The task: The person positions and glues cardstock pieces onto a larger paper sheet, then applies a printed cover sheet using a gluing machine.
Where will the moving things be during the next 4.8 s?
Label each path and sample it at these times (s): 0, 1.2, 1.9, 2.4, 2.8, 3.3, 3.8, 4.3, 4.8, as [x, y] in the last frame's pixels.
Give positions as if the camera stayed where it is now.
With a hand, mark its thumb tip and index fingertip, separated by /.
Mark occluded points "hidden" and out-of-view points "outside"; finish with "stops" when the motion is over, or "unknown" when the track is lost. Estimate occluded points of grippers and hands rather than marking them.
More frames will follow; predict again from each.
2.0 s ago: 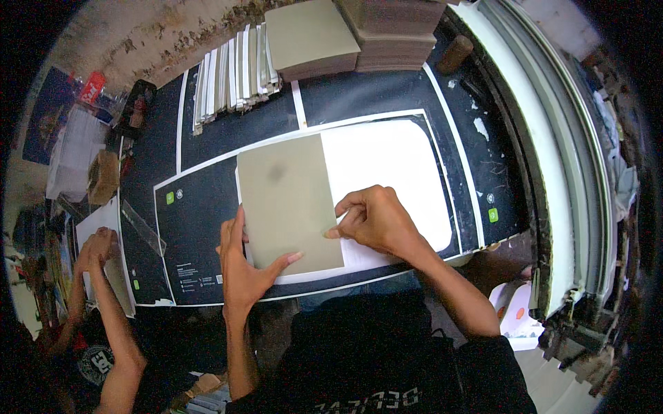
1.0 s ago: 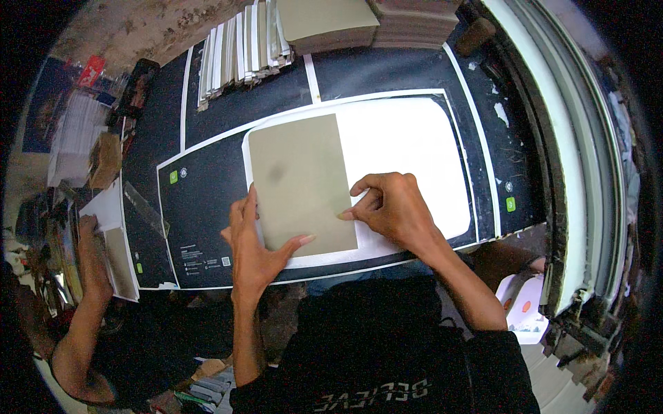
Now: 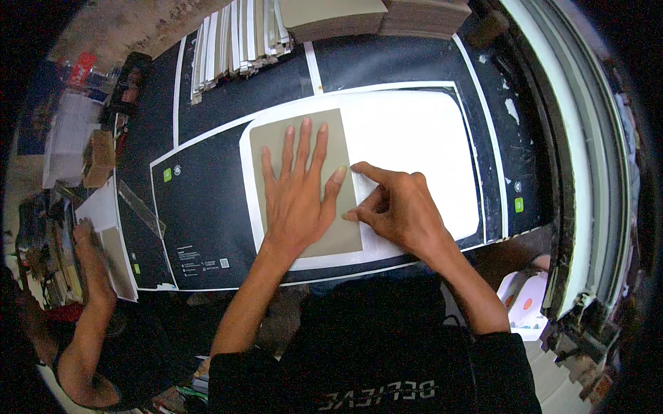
grey cardboard panel: [331, 8] [331, 8] [400, 26] [414, 157] [411, 166] [412, 165] [411, 167] [410, 166] [407, 170]
left hand: [337, 172]/[324, 128] [338, 170]/[321, 127] [341, 154]/[323, 120] [375, 196]/[356, 156] [379, 237]/[364, 177] [380, 239]/[368, 178] [380, 238]/[364, 170] [379, 235]/[369, 145] [378, 234]/[361, 130]
right hand: [359, 213]/[357, 170] [360, 190]/[354, 150] [457, 86]/[498, 59] [461, 199]/[469, 184] [457, 204]/[466, 190] [457, 204]/[467, 192] [456, 207]/[466, 196] [457, 205]/[465, 197] [448, 208]/[467, 182]

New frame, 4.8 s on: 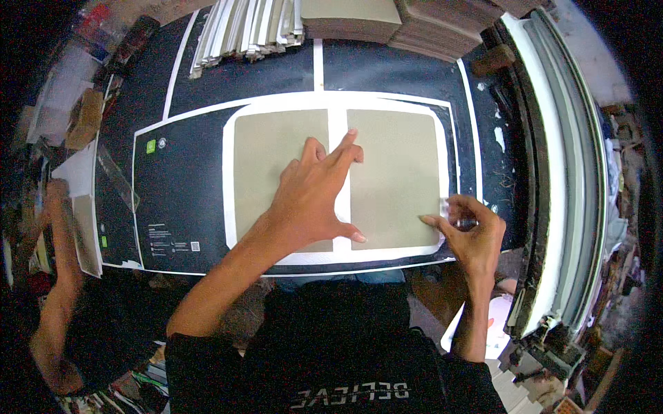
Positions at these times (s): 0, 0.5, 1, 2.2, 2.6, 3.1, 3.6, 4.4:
narrow white spine strip: hidden hidden hidden [196, 34] [419, 157] [339, 184] stops
left hand: [356, 237]/[357, 133] [354, 238]/[359, 130] [346, 170]/[341, 126] [201, 93]/[207, 93] [368, 230]/[368, 219] [327, 160]/[326, 135] [343, 191]/[343, 133] [341, 191]/[344, 133]
right hand: [427, 221]/[449, 200] [395, 226]/[418, 151] [396, 228]/[409, 157] [391, 229]/[407, 159] [384, 210]/[383, 215] [357, 239]/[351, 239] [347, 237]/[347, 234] [346, 232]/[350, 239]

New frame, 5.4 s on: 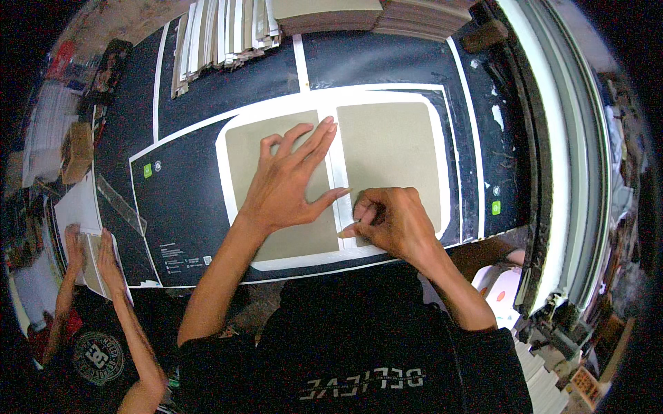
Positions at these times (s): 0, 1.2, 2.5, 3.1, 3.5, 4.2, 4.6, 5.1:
left hand: [339, 194]/[336, 128] [318, 180]/[311, 134] [340, 247]/[309, 139] [391, 128]/[395, 98] [402, 107]/[413, 87] [404, 105]/[426, 78] [405, 114]/[420, 81] [392, 158]/[405, 108]
right hand: [352, 231]/[366, 218] [339, 180]/[338, 135] [334, 174]/[328, 99] [423, 117]/[431, 98] [418, 115]/[422, 102] [424, 116]/[422, 105] [428, 107]/[425, 96] [446, 107]/[452, 83]

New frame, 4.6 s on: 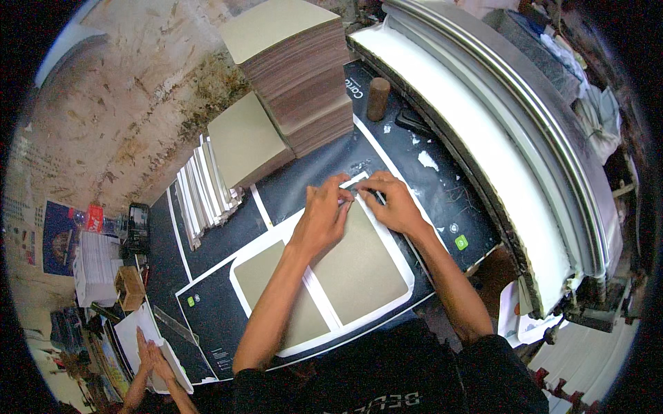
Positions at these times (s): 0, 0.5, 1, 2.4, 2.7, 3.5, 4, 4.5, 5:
left hand: [349, 210]/[347, 179] [355, 248]/[349, 204] [353, 237]/[348, 195] [354, 226]/[352, 196] [353, 197]/[360, 166] [348, 195]/[359, 165] [352, 239]/[352, 198] [353, 244]/[327, 196] [304, 270]/[277, 254]
right hand: [366, 193]/[361, 185] [379, 185]/[373, 164] [380, 184]/[373, 165] [379, 185]/[376, 171] [374, 190]/[374, 181] [368, 201]/[369, 194] [377, 208]/[385, 162] [355, 233]/[358, 176] [356, 232]/[346, 187]

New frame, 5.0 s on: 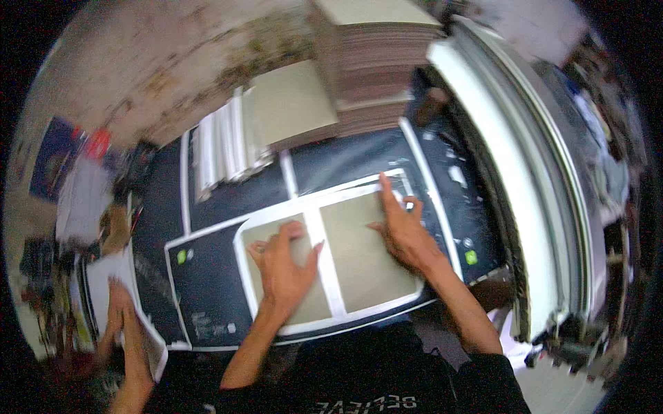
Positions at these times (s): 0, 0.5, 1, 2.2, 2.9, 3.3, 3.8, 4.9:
left hand: [320, 247]/[297, 224] [272, 240]/[242, 220] [273, 238]/[246, 222] [249, 231]/[225, 205] [247, 229]/[223, 207] [249, 227]/[224, 203] [249, 237]/[217, 210] [246, 234]/[215, 212]
right hand: [380, 223]/[388, 177] [309, 264]/[290, 248] [305, 269]/[289, 256] [263, 227]/[253, 220] [262, 229]/[256, 223] [265, 231]/[255, 222] [274, 232]/[259, 226] [263, 227]/[257, 222]

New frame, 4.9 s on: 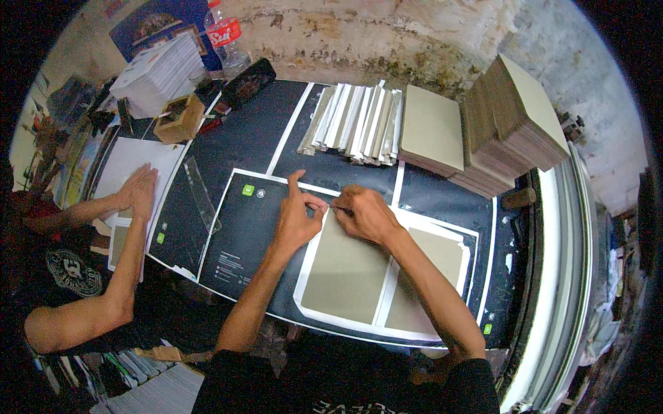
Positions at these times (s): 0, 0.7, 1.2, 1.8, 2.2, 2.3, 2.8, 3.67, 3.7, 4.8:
grey cardboard panel: [347, 267] [347, 267] [347, 267] [347, 267] [340, 267] [341, 266] [352, 288] [421, 197] [431, 202] [393, 281]
grey cardboard panel: [425, 282] [425, 282] [425, 282] [425, 282] [424, 283] [424, 280] [432, 290] [350, 287] [348, 287] [314, 265]
narrow white spine strip: [391, 277] [391, 277] [391, 277] [391, 277] [387, 284] [390, 285] [397, 298] [414, 289] [415, 302] [361, 277]
white paper cover sheet: [391, 274] [390, 275] [390, 275] [390, 275] [386, 275] [387, 274] [395, 289] [379, 250] [379, 258] [351, 272]
left hand: [320, 209]/[302, 172] [330, 220]/[311, 171] [344, 254]/[313, 201] [337, 245]/[304, 191] [299, 316]/[290, 320] [297, 326]/[294, 333] [314, 326]/[324, 323] [278, 265]/[267, 245] [265, 256]/[253, 238] [431, 238]/[431, 232]
right hand: [343, 213]/[338, 205] [356, 231]/[346, 206] [345, 222]/[336, 180] [333, 231]/[323, 191] [346, 267]/[347, 235] [347, 278]/[347, 238] [362, 308]/[354, 263] [498, 240]/[493, 212] [504, 248]/[504, 211] [442, 240]/[441, 235]

